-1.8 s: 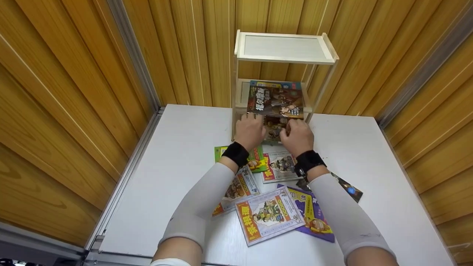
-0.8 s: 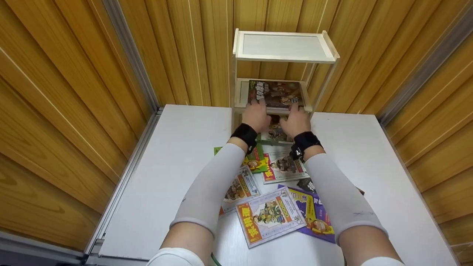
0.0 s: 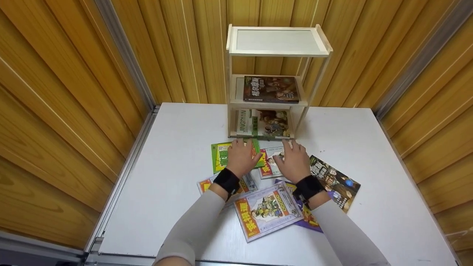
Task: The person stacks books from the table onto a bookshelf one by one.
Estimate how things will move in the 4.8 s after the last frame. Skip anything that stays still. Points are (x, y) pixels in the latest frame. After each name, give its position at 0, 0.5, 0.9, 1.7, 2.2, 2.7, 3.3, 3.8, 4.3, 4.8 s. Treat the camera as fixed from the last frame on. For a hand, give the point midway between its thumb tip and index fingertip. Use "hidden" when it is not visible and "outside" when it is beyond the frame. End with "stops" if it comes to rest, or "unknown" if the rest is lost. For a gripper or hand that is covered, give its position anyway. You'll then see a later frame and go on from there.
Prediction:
pale blue book with orange title banner: (228, 185) (228, 185) (228, 185) (228, 185) (229, 187) (230, 187) (229, 187) (227, 183) (224, 177) (245, 168)
left hand: (261, 150) (259, 168) unknown
right hand: (283, 151) (284, 166) (284, 169) (283, 168) (264, 169) (256, 175) (252, 178) (250, 174) (247, 167) (268, 163)

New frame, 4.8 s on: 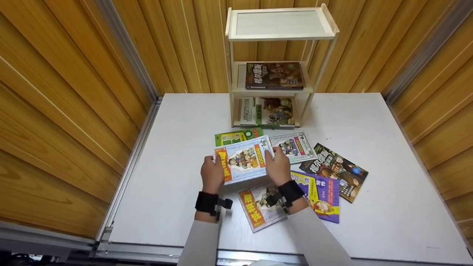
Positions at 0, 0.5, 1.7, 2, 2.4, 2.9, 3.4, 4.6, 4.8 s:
pale blue book with orange title banner: (245, 160) (267, 162) (271, 168) (273, 151) (277, 116) (278, 93) (276, 88) (276, 84) (276, 84)
left hand: (220, 159) (246, 156) (253, 159) (252, 142) (256, 111) (256, 91) (255, 76) (257, 100) (262, 109)
right hand: (272, 152) (298, 164) (301, 170) (304, 153) (308, 119) (308, 96) (308, 86) (304, 112) (301, 119)

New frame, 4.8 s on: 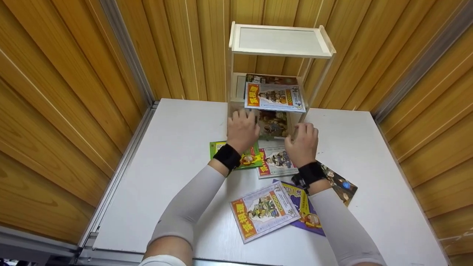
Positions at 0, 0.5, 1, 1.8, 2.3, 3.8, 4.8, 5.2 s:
pale blue book with orange title banner: (274, 97) (274, 96) (272, 87) stops
left hand: (259, 120) (263, 116) (265, 107) (259, 142) (261, 164) (248, 184) (241, 203) (243, 201)
right hand: (297, 132) (292, 122) (289, 112) (284, 147) (283, 167) (303, 180) (289, 195) (286, 196)

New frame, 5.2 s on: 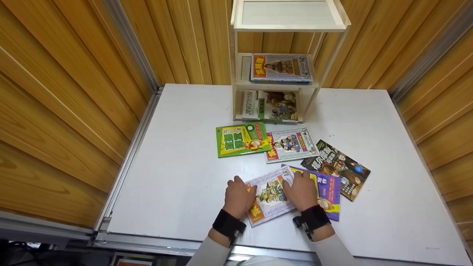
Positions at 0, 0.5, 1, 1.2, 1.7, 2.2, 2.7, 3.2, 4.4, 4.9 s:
lavender book with orange title banner: (271, 194) (271, 193) (270, 190) (271, 186) (272, 184) (276, 186) (274, 187) (273, 187) (275, 143) (273, 126)
left hand: (251, 186) (251, 183) (248, 178) (252, 180) (252, 175) (255, 178) (254, 178) (253, 177) (256, 138) (256, 122)
right hand: (295, 181) (297, 179) (300, 177) (301, 177) (302, 176) (303, 179) (303, 179) (302, 180) (299, 140) (295, 127)

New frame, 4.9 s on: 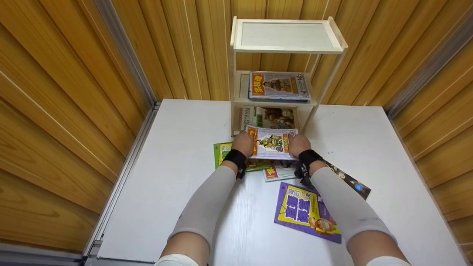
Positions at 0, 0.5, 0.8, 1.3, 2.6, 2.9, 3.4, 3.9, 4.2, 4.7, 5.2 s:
lavender book with orange title banner: (272, 143) (270, 136) (269, 132) (269, 133) (269, 130) (268, 126) (268, 121) stops
left hand: (254, 139) (253, 133) (253, 131) (255, 128) (261, 153) (260, 147) (260, 142) (257, 147) (257, 156) (254, 167) (252, 172)
right hand: (294, 144) (294, 133) (295, 129) (293, 130) (286, 151) (285, 149) (287, 144) (286, 150) (282, 158) (294, 168) (306, 174)

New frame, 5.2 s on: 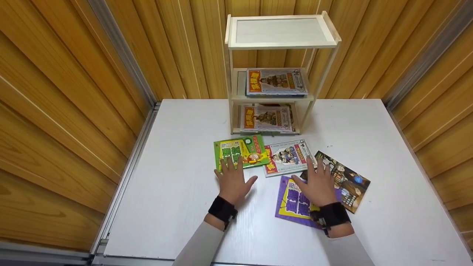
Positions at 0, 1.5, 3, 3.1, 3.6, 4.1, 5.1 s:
purple and yellow book: (306, 204) (308, 204) (306, 201) (303, 198) (285, 191) (270, 198) (269, 203)
left hand: (252, 168) (285, 184) (281, 180) (279, 178) (262, 176) (249, 185) (250, 190)
right hand: (305, 168) (340, 202) (336, 198) (336, 195) (315, 183) (300, 188) (298, 193)

